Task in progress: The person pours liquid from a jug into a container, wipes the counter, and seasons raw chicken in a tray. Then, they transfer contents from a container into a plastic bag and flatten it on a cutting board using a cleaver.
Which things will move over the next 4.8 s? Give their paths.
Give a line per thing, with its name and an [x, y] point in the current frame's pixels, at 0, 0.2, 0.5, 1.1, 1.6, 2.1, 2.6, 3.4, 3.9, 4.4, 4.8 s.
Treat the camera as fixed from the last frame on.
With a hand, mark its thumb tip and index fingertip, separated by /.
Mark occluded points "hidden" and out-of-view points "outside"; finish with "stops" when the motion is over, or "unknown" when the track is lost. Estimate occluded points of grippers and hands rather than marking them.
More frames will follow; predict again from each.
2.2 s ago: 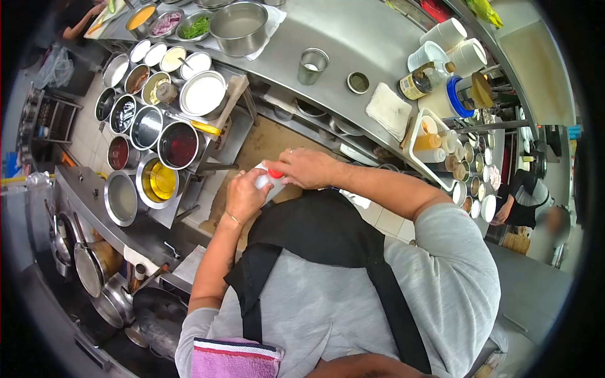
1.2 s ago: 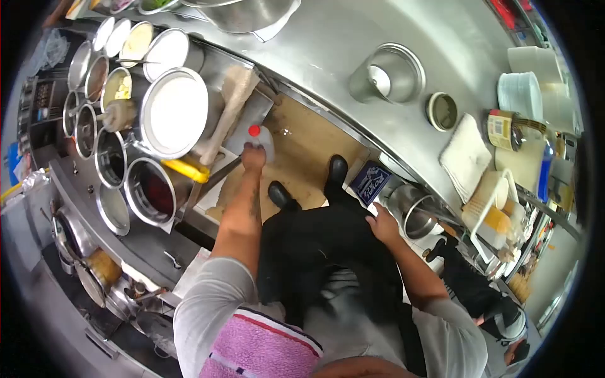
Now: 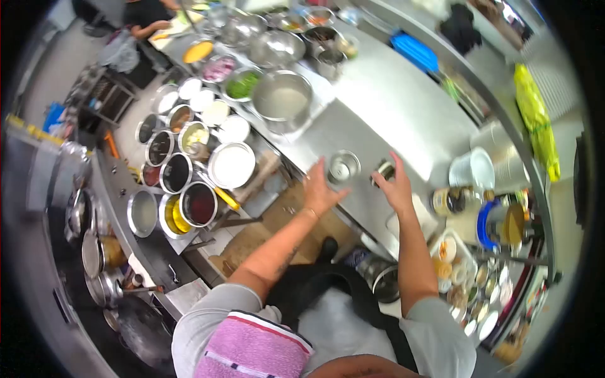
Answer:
green tumbler cup: [342, 168] [343, 169] [342, 172] [293, 238] [260, 248] [263, 254] [276, 249] [271, 245] [264, 255] [296, 208] hidden
round green tumbler lid: [383, 173] [374, 156] [347, 167] [293, 244] [257, 256] [261, 260] [278, 248] [272, 244] [265, 255] [299, 206] hidden
folded white cloth: [416, 219] [416, 219] [416, 219] [416, 219] [416, 219] [416, 219] [413, 220] [389, 213] [331, 146] [393, 219] [394, 219]
left hand: [347, 190]/[321, 157] [356, 186]/[334, 154] [350, 182]/[334, 161] [306, 254]/[293, 225] [274, 265]/[262, 235] [275, 268]/[268, 244] [286, 256]/[276, 233] [283, 252]/[270, 233] [272, 260]/[260, 242] [301, 214]/[290, 199] [321, 174]/[311, 162]
right hand: [375, 174]/[389, 154] [366, 163]/[381, 143] [342, 181]/[359, 165] [290, 260]/[286, 232] [244, 266]/[246, 239] [248, 271]/[251, 252] [394, 230]/[413, 217] [369, 233]/[384, 212] [312, 162]/[323, 138] [373, 238]/[388, 212] [375, 237]/[396, 212]

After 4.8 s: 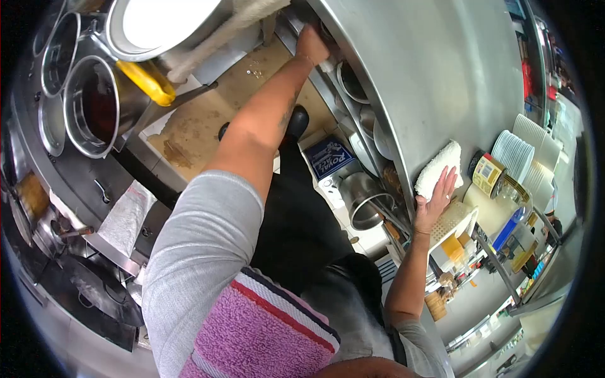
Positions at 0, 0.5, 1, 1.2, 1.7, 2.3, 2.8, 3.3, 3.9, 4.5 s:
folded white cloth: [439, 170] [441, 170] [452, 152] [472, 91] [442, 170] [447, 177] stops
plastic tray of raw chicken: hidden hidden hidden hidden [213, 40] [213, 40] [213, 40] [208, 32] [220, 40] [242, 101]
left hand: [335, 42]/[323, 21] [322, 21]/[329, 17] [319, 65]/[327, 47] [279, 139]/[272, 112] [242, 206]/[237, 174] [216, 211]/[214, 197] [217, 81]/[226, 87] [215, 39]/[220, 39] [200, 47]/[205, 38] [234, 162]/[239, 153]
right hand: [418, 197]/[448, 166] [419, 195]/[448, 166] [437, 152]/[465, 139] [461, 84]/[486, 82] [427, 171]/[454, 160] [437, 182]/[458, 172] [439, 187]/[452, 174] [441, 211]/[449, 204] [441, 193]/[452, 183] [438, 187]/[452, 176]

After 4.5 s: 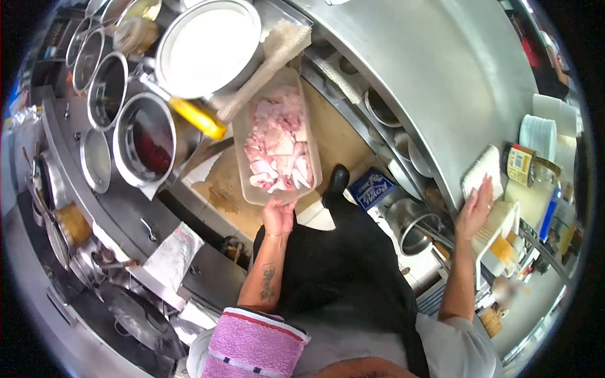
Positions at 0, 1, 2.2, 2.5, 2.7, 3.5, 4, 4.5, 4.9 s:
folded white cloth: [482, 176] [482, 176] [483, 186] [486, 187] [488, 198] stops
plastic tray of raw chicken: [277, 138] [452, 155] [488, 98] [501, 100] [506, 94] [497, 85] stops
seasoning shaker with metal top: hidden hidden hidden hidden hidden [522, 274] [526, 304] [526, 337] hidden
left hand: [277, 198]/[281, 189] [351, 231]/[362, 236] [420, 141]/[419, 152] [456, 130]/[455, 132] [477, 116]/[471, 112] [473, 218]/[455, 187] [259, 265]/[244, 243] [451, 332]/[474, 318] unknown
right hand: [475, 190]/[487, 175] [482, 147]/[463, 136] [465, 196]/[470, 202] [462, 196]/[467, 202] [455, 243]/[479, 229] [462, 327]/[460, 321] [504, 257]/[513, 246] [521, 328]/[534, 329] unknown

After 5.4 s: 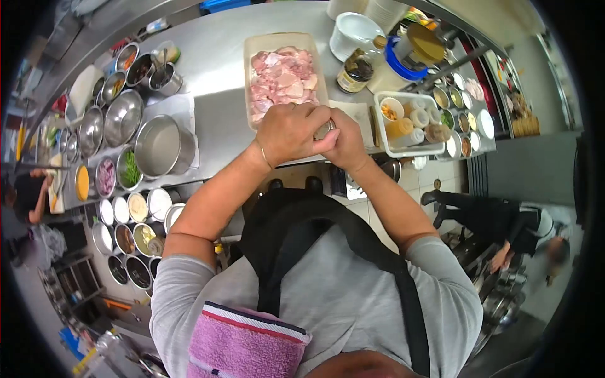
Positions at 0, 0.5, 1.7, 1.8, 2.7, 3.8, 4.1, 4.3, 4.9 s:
seasoning shaker with metal top: [322, 129] [342, 46] [281, 88] [292, 76] [297, 151] [280, 88] [301, 82] [321, 61] [344, 94]
left hand: [333, 134]/[322, 122] [296, 121]/[291, 116] [252, 244]/[242, 240] [249, 242]/[238, 237] [314, 161]/[301, 140] [228, 247]/[212, 244] [223, 246]/[207, 242] [226, 234]/[212, 229] [251, 200]/[239, 188]
right hand: [313, 136]/[319, 112] [341, 54]/[339, 31] [284, 95]/[271, 94] [294, 81]/[282, 74] [295, 154]/[288, 125] [285, 85]/[271, 88] [306, 84]/[291, 78] [320, 76]/[304, 70] [350, 109]/[357, 86]

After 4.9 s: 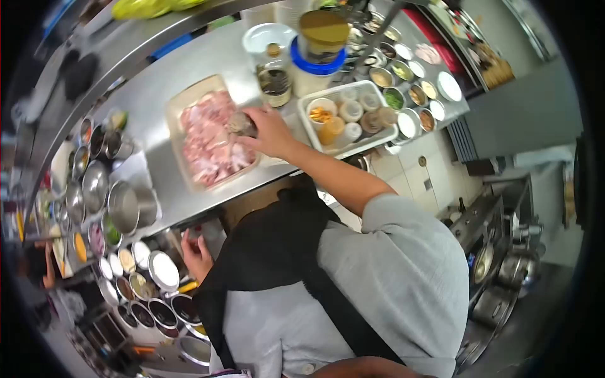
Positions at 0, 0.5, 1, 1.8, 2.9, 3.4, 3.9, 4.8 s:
seasoning shaker with metal top: [242, 124] [377, 83] hidden hidden hidden hidden hidden hidden
left hand: [200, 240]/[188, 232] [236, 199]/[227, 188] [255, 203]/[246, 195] [302, 153]/[292, 139] [435, 150]/[428, 151] [481, 101]/[478, 104] [468, 61]/[467, 61] [395, 3]/[389, 0]
right hand: [250, 137]/[251, 111] [374, 93]/[376, 75] [409, 148]/[421, 129] [422, 225]/[433, 206] [475, 187]/[474, 184] [478, 136]/[477, 133] [459, 61]/[456, 57] [411, 6]/[408, 5]

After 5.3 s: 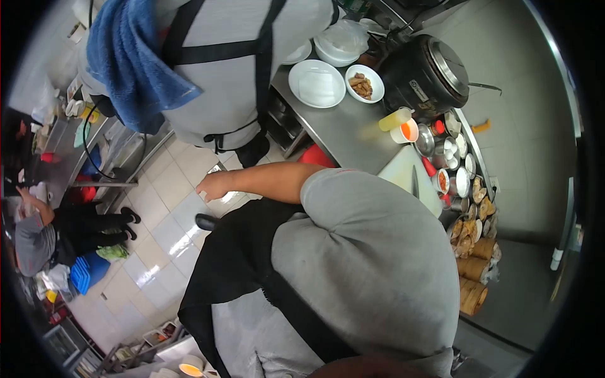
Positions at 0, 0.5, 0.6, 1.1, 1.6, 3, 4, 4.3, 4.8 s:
left hand: [211, 286]/[204, 277] [117, 242]/[114, 235] [111, 238]/[109, 231] [97, 198]/[97, 190] [104, 129]/[107, 120] [127, 92]/[129, 84] [139, 85]/[132, 79] stops
right hand: [209, 202]/[201, 192] [172, 148]/[169, 135] [174, 148]/[173, 134] [173, 141]/[178, 128] [180, 124]/[186, 114] [262, 41]/[260, 40] [249, 61]/[254, 61] [291, 41]/[297, 39] [290, 23]/[296, 18]

